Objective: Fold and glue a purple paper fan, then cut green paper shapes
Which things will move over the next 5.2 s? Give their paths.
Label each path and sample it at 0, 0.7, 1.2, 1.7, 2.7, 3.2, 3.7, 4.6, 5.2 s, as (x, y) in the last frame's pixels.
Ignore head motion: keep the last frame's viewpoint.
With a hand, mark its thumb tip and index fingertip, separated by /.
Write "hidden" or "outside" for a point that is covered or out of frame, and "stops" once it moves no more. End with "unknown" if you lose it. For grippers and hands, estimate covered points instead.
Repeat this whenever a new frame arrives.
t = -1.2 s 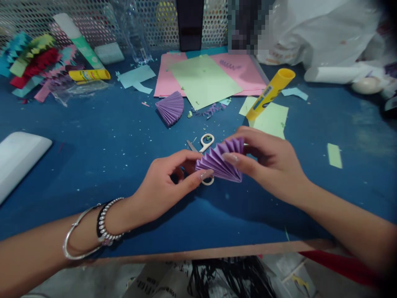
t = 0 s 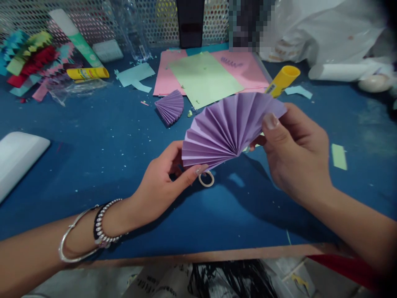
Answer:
plain purple pleated paper fan: (228, 126) (219, 161) (220, 170) (226, 182) (224, 174) (203, 143) (206, 145) (212, 151) (212, 152)
large yellow glue stick: (281, 84) (281, 84) (281, 84) (281, 84) (287, 84) (297, 78) (282, 110) (248, 179) (253, 173)
left hand: (201, 169)/(199, 153) (203, 171)/(200, 152) (206, 179)/(203, 152) (213, 189)/(216, 176) (212, 187)/(215, 180) (192, 152)/(207, 163) (195, 151)/(200, 172) (207, 182)/(206, 193) (209, 182)/(212, 192)
right hand: (266, 120)/(257, 118) (230, 157)/(222, 142) (217, 187)/(207, 159) (226, 201)/(244, 176) (273, 87)/(278, 82) (287, 82)/(287, 71) unknown

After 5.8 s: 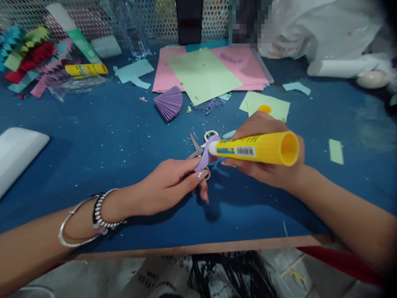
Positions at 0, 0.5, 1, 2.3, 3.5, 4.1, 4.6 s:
plain purple pleated paper fan: (208, 151) (206, 139) (211, 142) (211, 160) (224, 153) (221, 149) (221, 146)
large yellow glue stick: (254, 148) (257, 149) (247, 170) (270, 150) (343, 61) (280, 89) (292, 86)
left hand: (208, 174)/(214, 185) (204, 162)/(215, 168) (203, 173)/(209, 182) (206, 180)/(212, 193) (206, 176)/(224, 167) (204, 172)/(220, 158) (204, 169)/(222, 156)
right hand: (221, 164)/(231, 143) (225, 159)/(235, 141) (220, 181)/(222, 161) (240, 164)/(241, 148) (311, 72)/(321, 60) (265, 100)/(274, 88) (267, 113)/(270, 90)

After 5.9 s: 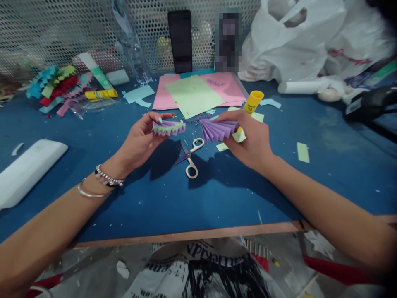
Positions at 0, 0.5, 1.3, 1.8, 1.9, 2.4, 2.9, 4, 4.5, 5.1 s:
plain purple pleated paper fan: (218, 130) (220, 121) (218, 117) (214, 128) (214, 129) (203, 155) (201, 154) (181, 161) (183, 170) (188, 168)
purple paper fan with green trim: (168, 127) (181, 155) (186, 171) (182, 158) (183, 159) (184, 163) (183, 163) (174, 163) (178, 175) (185, 168)
left hand: (172, 133)/(169, 119) (172, 140)/(171, 137) (185, 160)/(184, 135) (179, 147)/(187, 140) (179, 147)/(188, 145) (185, 151)/(193, 147) (185, 150)/(193, 148) (178, 144)/(194, 147) (187, 156)/(193, 168) (194, 174)/(200, 174)
right hand: (227, 134)/(217, 122) (226, 132)/(222, 111) (239, 138)/(222, 106) (233, 134)/(216, 113) (231, 123)/(215, 115) (210, 149)/(202, 140) (206, 151)/(198, 140) (189, 173)/(173, 156) (190, 172)/(188, 142) (194, 168)/(189, 161)

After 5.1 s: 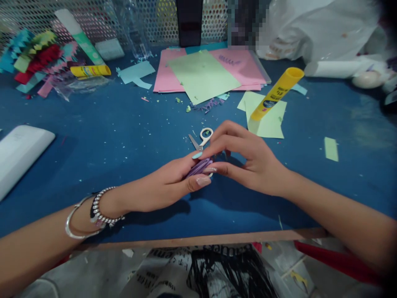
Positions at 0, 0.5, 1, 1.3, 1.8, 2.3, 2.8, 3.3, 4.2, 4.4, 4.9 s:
plain purple pleated paper fan: (202, 167) (199, 163) (200, 160) (200, 160) (203, 157) (208, 168) (209, 171) (206, 171) (202, 166) (201, 165) (202, 173)
purple paper fan with green trim: (197, 166) (194, 160) (195, 157) (195, 157) (201, 154) (204, 166) (206, 169) (205, 170) (201, 164) (200, 164) (201, 171)
left hand: (214, 177)/(215, 173) (210, 175)/(205, 145) (196, 168)/(206, 143) (202, 174)/(206, 143) (198, 167)/(206, 155) (198, 176)/(204, 170) (198, 176)/(204, 168) (195, 174)/(202, 171) (196, 170)/(204, 165) (196, 171)/(204, 165) (200, 179)/(198, 171)
right hand: (211, 169)/(203, 159) (215, 155)/(211, 148) (214, 142)/(215, 143) (213, 142)/(213, 143) (215, 159)/(217, 153) (210, 174)/(217, 168) (215, 177)/(222, 171) (215, 172)/(219, 174) (212, 166)/(216, 166) (216, 164)/(218, 167) (213, 172)/(220, 174)

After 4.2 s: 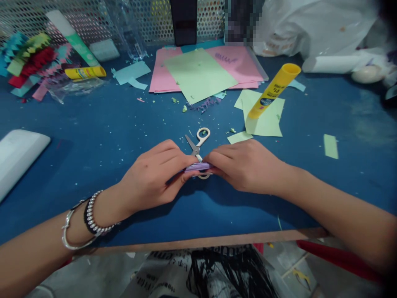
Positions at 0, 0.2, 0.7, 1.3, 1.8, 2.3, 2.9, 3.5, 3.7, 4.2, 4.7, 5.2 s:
plain purple pleated paper fan: (198, 167) (198, 166) (199, 174) (198, 178) (205, 178) (201, 168) (209, 162) (220, 145) (227, 151) (231, 172) (232, 177) (235, 187)
purple paper fan with green trim: (197, 166) (196, 165) (198, 173) (196, 176) (203, 177) (199, 166) (196, 162) (192, 151) (193, 159) (191, 179) (190, 184) (192, 199)
left hand: (192, 172)/(200, 166) (192, 172)/(200, 166) (196, 180)/(195, 173) (197, 185)/(190, 179) (197, 183)/(197, 183) (194, 174)/(197, 169) (197, 158)/(200, 147) (182, 144)/(187, 131) (181, 144)/(191, 138) (186, 147)/(190, 143) (188, 150)/(192, 145) (197, 166)/(204, 164)
right hand: (209, 167)/(212, 167) (212, 164)/(215, 168) (209, 173)/(217, 175) (212, 175)/(220, 176) (216, 178)/(220, 183) (207, 171)/(213, 172) (213, 142)/(209, 149) (224, 126)/(219, 126) (228, 121)/(223, 129) (221, 136)/(220, 142) (219, 139)/(220, 145) (216, 156)/(213, 156)

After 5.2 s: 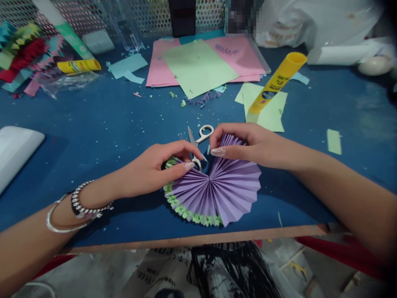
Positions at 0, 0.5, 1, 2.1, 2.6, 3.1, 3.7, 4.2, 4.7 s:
plain purple pleated paper fan: (235, 185) (234, 189) (236, 200) (218, 208) (217, 206) (214, 205) (211, 208) (211, 207) (209, 204)
purple paper fan with green trim: (191, 197) (190, 200) (185, 207) (193, 162) (196, 161) (195, 160) (195, 161) (196, 160) (192, 157)
left hand: (195, 163)/(203, 160) (190, 147)/(203, 160) (190, 142)/(198, 146) (201, 167)/(200, 165) (198, 164)/(197, 165) (197, 162)/(194, 163) (193, 162)/(190, 165) (193, 161)/(189, 164) (189, 157)/(190, 155)
right hand: (215, 152)/(212, 152) (215, 156)/(211, 154) (216, 160)/(212, 159) (201, 161)/(202, 155) (207, 152)/(208, 147) (209, 153)/(209, 147) (209, 153)/(206, 149) (209, 152)/(208, 148) (206, 158)/(206, 148)

